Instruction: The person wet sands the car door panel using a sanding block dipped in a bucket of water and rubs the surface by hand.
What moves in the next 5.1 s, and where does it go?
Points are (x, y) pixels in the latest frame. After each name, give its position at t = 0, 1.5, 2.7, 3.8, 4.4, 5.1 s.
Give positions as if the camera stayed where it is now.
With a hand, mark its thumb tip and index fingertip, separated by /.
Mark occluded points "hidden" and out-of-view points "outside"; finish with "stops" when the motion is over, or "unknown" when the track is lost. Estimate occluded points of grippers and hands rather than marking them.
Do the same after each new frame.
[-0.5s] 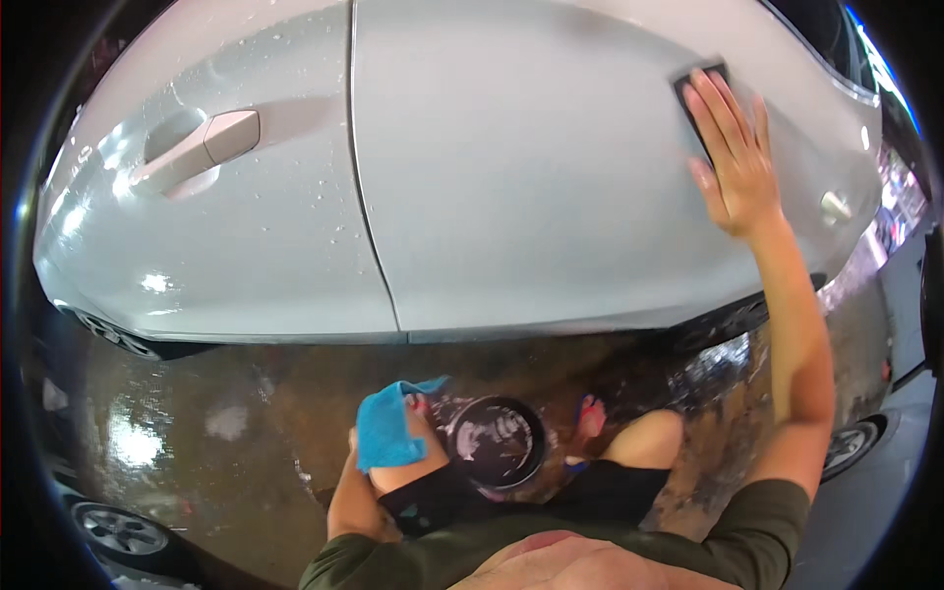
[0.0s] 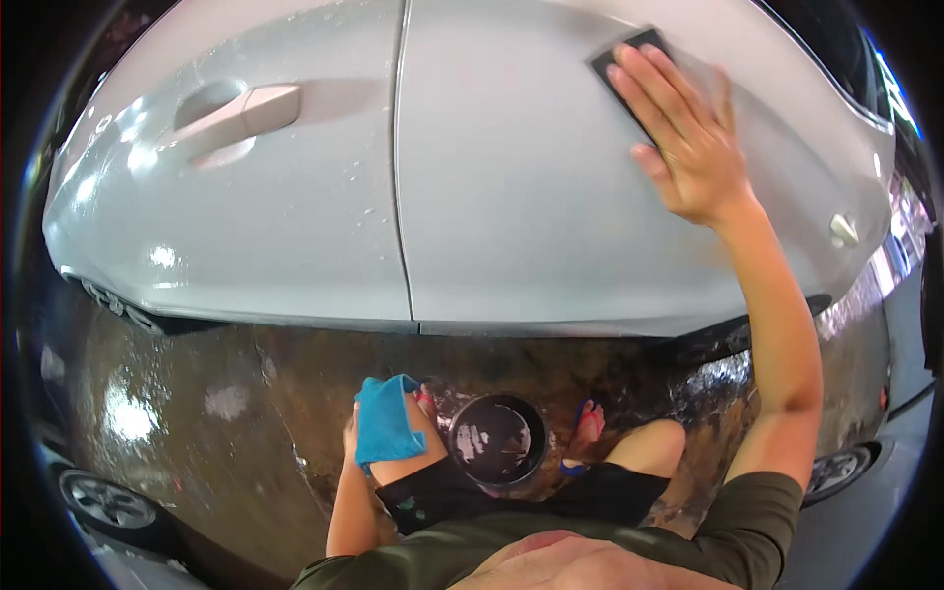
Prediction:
black sanding block: (639, 80) (469, 54) (475, 59) outside (489, 20) outside
left hand: (355, 406)/(361, 403) (354, 424)/(359, 427) (359, 423)/(358, 421) (398, 429)/(352, 405) (394, 429)/(348, 404) unknown
right hand: (620, 127)/(586, 62) (424, 127)/(404, 45) (427, 120)/(410, 37) (444, 4)/(476, 4) (444, 9)/(477, 10) outside

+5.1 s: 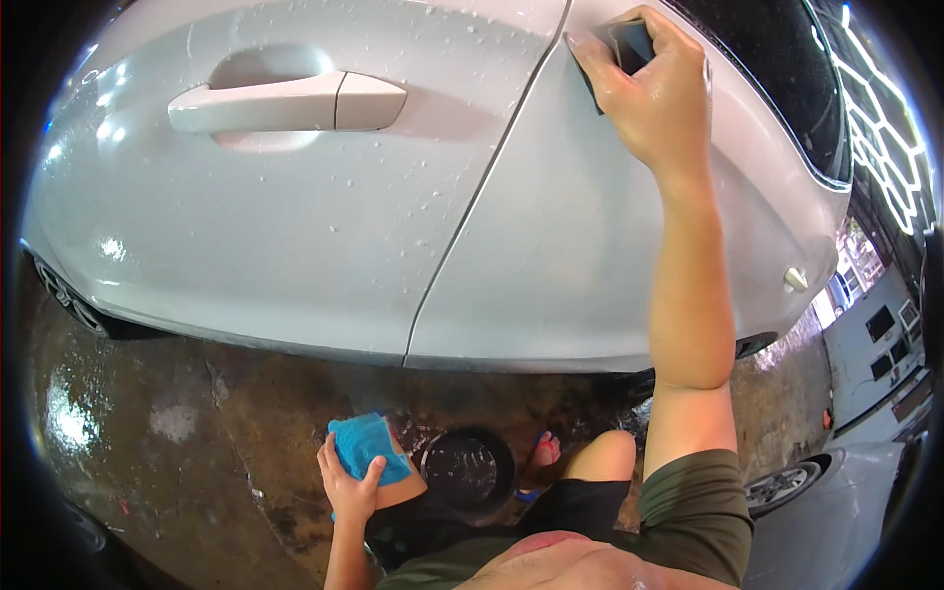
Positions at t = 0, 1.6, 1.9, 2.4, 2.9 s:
black sanding block: (621, 62) (619, 36) (614, 55) (626, 15) (633, 31)
right hand: (589, 37)/(625, 50) (580, 29)/(614, 44) (581, 29)/(621, 48) outside/(619, 12) (609, 10)/(639, 28)

